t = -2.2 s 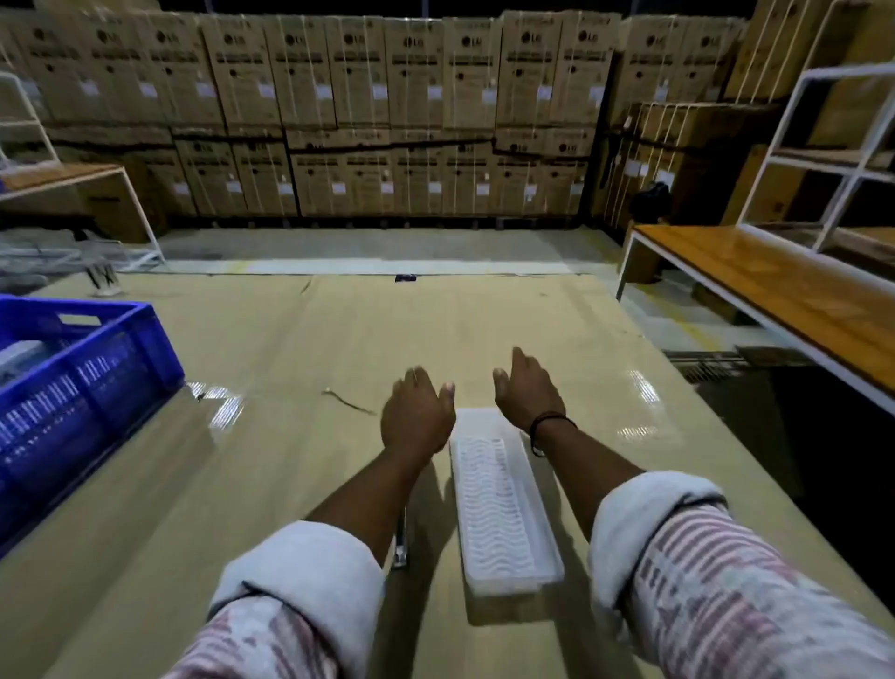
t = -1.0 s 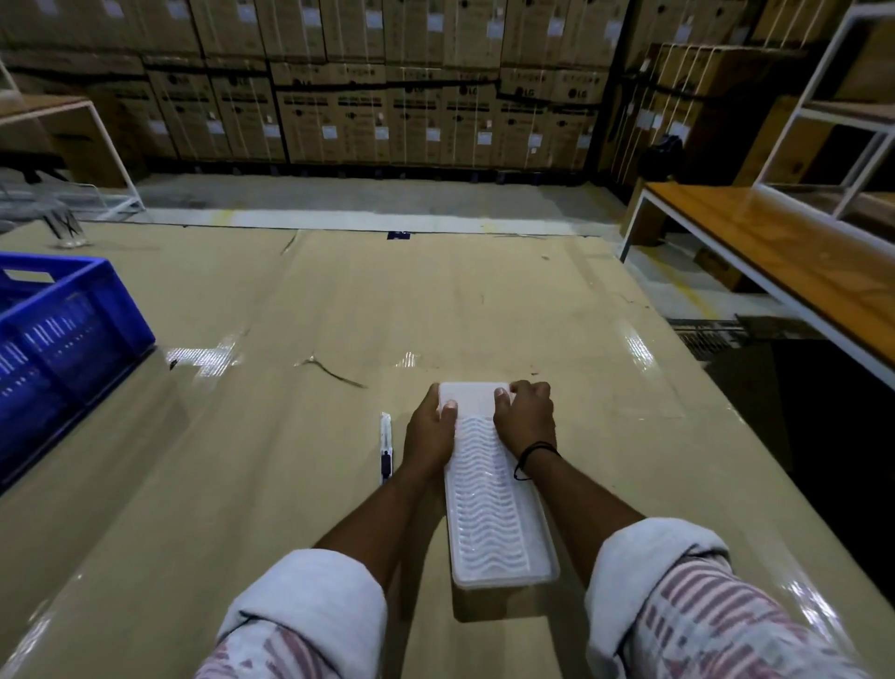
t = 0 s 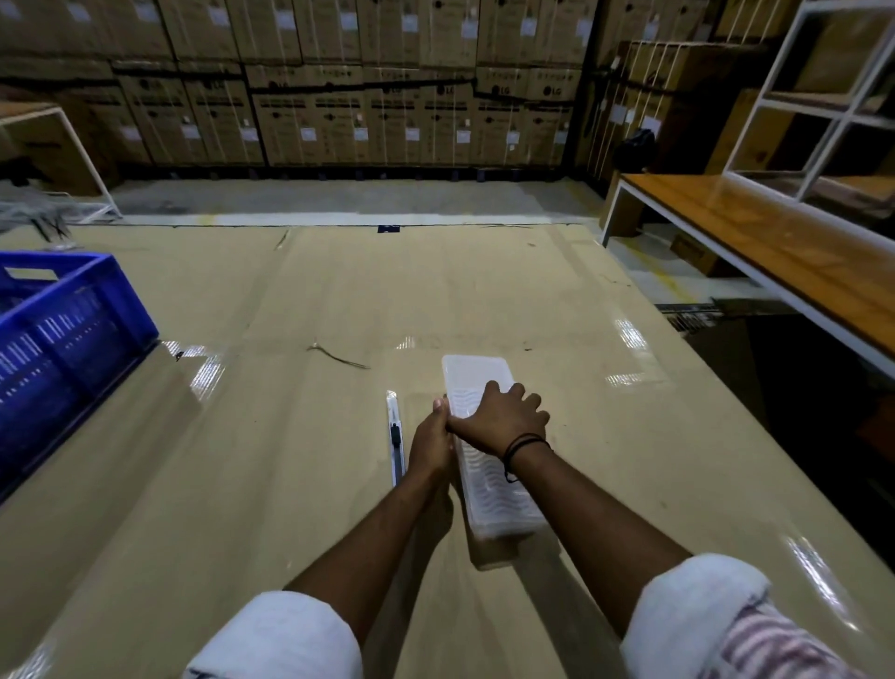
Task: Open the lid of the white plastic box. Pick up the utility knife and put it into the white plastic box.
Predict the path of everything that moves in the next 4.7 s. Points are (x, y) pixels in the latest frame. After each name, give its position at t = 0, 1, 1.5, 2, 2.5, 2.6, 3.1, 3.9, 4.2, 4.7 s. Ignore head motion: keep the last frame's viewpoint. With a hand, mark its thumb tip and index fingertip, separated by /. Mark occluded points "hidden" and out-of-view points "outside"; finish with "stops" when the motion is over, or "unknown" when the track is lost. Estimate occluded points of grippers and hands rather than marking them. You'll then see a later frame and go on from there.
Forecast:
utility knife: (396, 437) (396, 437) (396, 437) (396, 437) (396, 437) (396, 437) (396, 437) (396, 437) (399, 432) (409, 412)
left hand: (439, 401)/(472, 404) (454, 444)/(469, 433) (466, 445)/(470, 432) (462, 446)/(466, 436) (464, 445)/(469, 441) (465, 444)/(470, 441) (445, 441)/(444, 442) (405, 466)/(383, 477) (392, 473)/(379, 478) (411, 428)/(413, 434)
right hand: (439, 407)/(493, 395) (452, 499)/(485, 420) (563, 438)/(542, 405) (583, 456)/(579, 440) (578, 473)/(587, 463) (577, 474)/(585, 462) (538, 429)/(535, 412) (424, 421)/(425, 428) (397, 448)/(400, 440) (402, 400)/(407, 414)

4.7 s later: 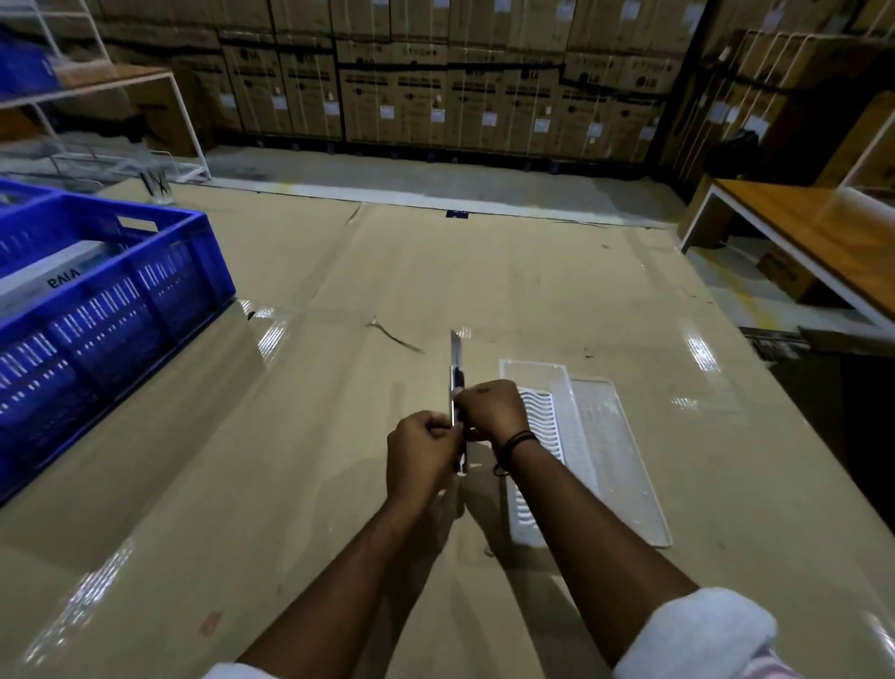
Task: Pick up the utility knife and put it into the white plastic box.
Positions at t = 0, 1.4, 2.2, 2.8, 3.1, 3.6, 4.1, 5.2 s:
utility knife: (459, 402) (563, 333) (557, 330) (555, 331) (554, 324) (558, 337) (557, 340) (539, 428)
left hand: (463, 421)/(465, 427) (573, 428)/(558, 311) (566, 417)/(550, 301) (567, 410)/(546, 300) (558, 398)/(545, 302) (561, 409)/(553, 319) (556, 384)/(554, 333) (517, 430)/(499, 403)
right hand: (457, 391)/(461, 406) (565, 322)/(559, 294) (559, 337)/(563, 280) (554, 356)/(561, 285) (555, 359)/(547, 320) (563, 363)/(552, 334) (563, 371)/(553, 336) (540, 438)/(530, 413)

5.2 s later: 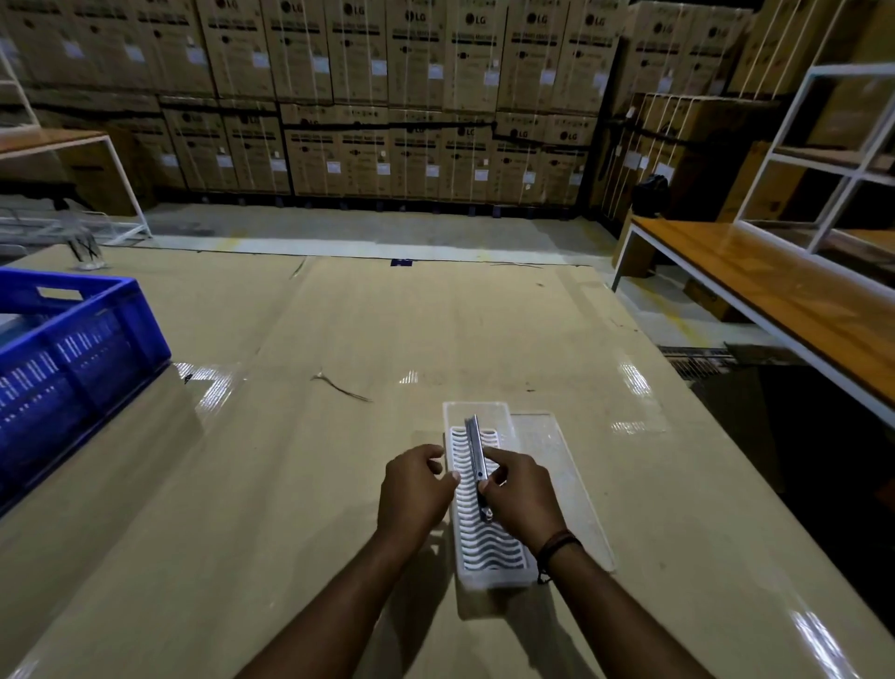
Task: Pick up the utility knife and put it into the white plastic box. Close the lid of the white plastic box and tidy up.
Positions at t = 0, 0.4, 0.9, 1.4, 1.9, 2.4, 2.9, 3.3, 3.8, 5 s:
utility knife: (478, 468) (475, 478) (475, 475) (476, 472) (480, 493) stops
left hand: (459, 472)/(441, 447) (455, 480)/(446, 444) (455, 477)/(450, 446) (453, 475)/(448, 445) (458, 471)/(458, 456) (459, 473)/(460, 456) (456, 473)/(454, 451) (459, 473)/(458, 456) (440, 474)/(447, 456) (461, 504)/(447, 473)
right hand: (481, 478)/(470, 453) (469, 490)/(469, 481) (466, 488)/(472, 490) (472, 502)/(474, 480) (529, 455)/(529, 437) (520, 498)/(579, 475) (560, 459)/(557, 463) (494, 455)/(496, 446) (446, 479)/(458, 482) (506, 488)/(517, 480)

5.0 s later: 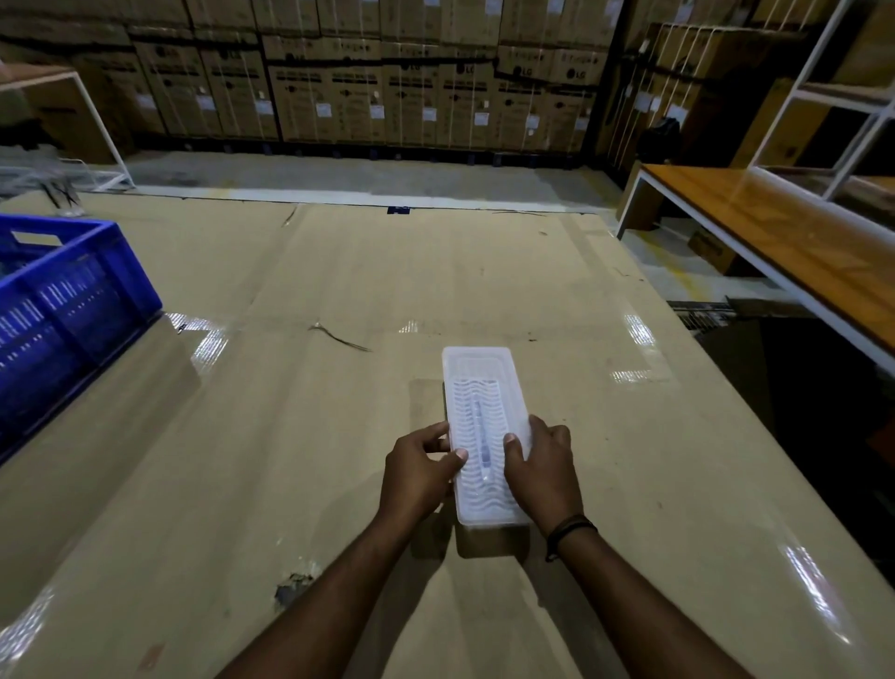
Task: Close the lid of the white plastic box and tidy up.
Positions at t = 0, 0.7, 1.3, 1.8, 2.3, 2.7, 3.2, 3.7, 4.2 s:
left hand: (464, 449)/(449, 419) (453, 448)/(451, 452) (450, 401)/(448, 409) (453, 382)/(443, 345) (453, 383)/(439, 347) (454, 383)/(441, 347) (466, 415)/(446, 389) (467, 426)/(454, 405) (461, 408)/(450, 400)
right hand: (509, 433)/(520, 426) (512, 429)/(525, 426) (518, 403)/(522, 380) (500, 378)/(510, 351) (498, 379)/(510, 352) (499, 378)/(509, 351) (506, 421)/(521, 390) (506, 436)/(524, 398) (501, 426)/(518, 392)

